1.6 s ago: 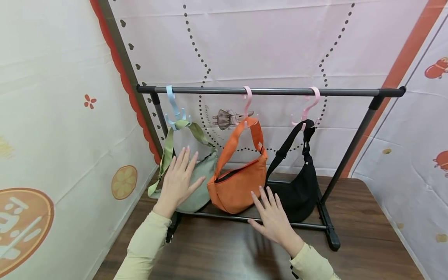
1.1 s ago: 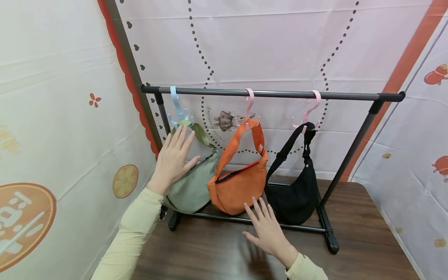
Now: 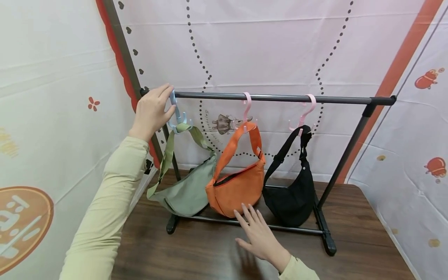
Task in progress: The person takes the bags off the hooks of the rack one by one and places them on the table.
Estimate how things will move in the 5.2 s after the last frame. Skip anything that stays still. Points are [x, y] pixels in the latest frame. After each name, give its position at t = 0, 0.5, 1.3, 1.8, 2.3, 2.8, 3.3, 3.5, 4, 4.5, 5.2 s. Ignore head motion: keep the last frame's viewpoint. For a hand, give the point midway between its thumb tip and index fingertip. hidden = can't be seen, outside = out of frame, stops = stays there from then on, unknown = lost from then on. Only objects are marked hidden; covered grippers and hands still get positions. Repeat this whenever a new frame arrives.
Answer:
right hand: [231, 226] [211, 220] [205, 179] [199, 144] [193, 127] [191, 127] [187, 112] [186, 109] [181, 108] [178, 109] [184, 113]

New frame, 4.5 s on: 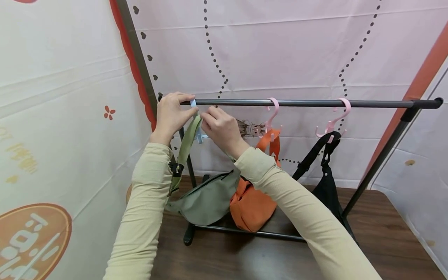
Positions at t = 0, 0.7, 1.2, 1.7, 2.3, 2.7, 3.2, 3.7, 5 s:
sage green shoulder bag: [208, 201] [210, 206] [211, 207] [212, 207] [209, 209] [207, 210] [199, 215] [191, 221] [176, 217]
left hand: [192, 101] [188, 103] [171, 130] [170, 187] [181, 217] [186, 225] [174, 229] [157, 235] [126, 237]
right hand: [201, 117] [207, 120] [208, 120] [208, 119] [200, 121] [200, 122] [204, 133] [206, 152] [216, 185]

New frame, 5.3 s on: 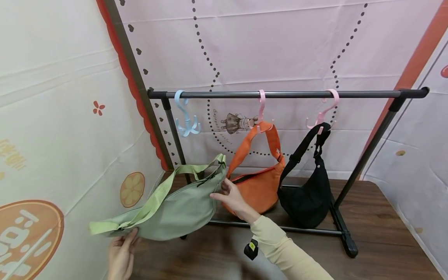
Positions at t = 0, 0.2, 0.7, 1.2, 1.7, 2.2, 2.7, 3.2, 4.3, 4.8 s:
sage green shoulder bag: [178, 212] [184, 212] [191, 215] [195, 223] [196, 229] [189, 232] [187, 234] [185, 235] [201, 240] [201, 240]
left hand: [129, 229] [137, 228] [144, 226] [151, 223] [151, 219] [147, 221] [148, 227] [147, 231] unknown
right hand: [210, 184] [217, 189] [224, 200] [226, 212] [222, 223] [214, 231] [212, 234] [212, 236] [221, 230] [232, 215]

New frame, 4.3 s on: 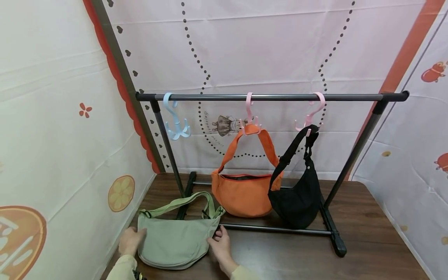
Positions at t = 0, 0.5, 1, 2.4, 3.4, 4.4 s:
right hand: [212, 233] [223, 217] [237, 208] [245, 210] [249, 193] [264, 131]

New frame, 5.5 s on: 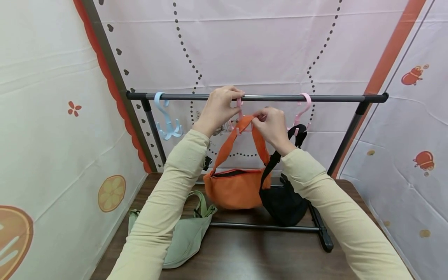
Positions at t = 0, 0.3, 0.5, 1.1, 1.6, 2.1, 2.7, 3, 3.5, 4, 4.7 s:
orange shoulder bag: [237, 188] [236, 185] [235, 183] [235, 191] [230, 194] [233, 198] [234, 203] [234, 201] [234, 201] [228, 197] [220, 200]
left hand: [240, 101] [240, 100] [241, 101] [242, 100] [241, 100] [242, 96] [227, 121] [216, 158] [208, 199] [199, 208] [182, 209]
right hand: [252, 117] [250, 111] [252, 109] [246, 120] [240, 120] [248, 118] [247, 121] [246, 120] [242, 120] [235, 120] [240, 129]

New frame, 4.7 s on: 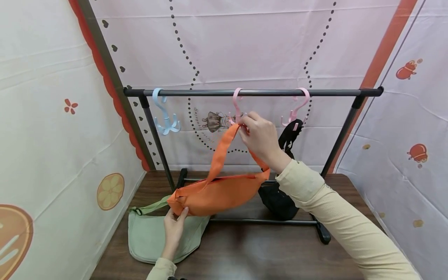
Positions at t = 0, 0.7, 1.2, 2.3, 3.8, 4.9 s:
orange shoulder bag: [219, 196] [217, 209] [210, 198] [226, 203] [240, 238] [240, 236]
left hand: [182, 206] [173, 210] [171, 205] [183, 207] [201, 225] [202, 225]
right hand: [239, 125] [239, 162] [246, 165] [265, 198] [271, 235] [273, 232]

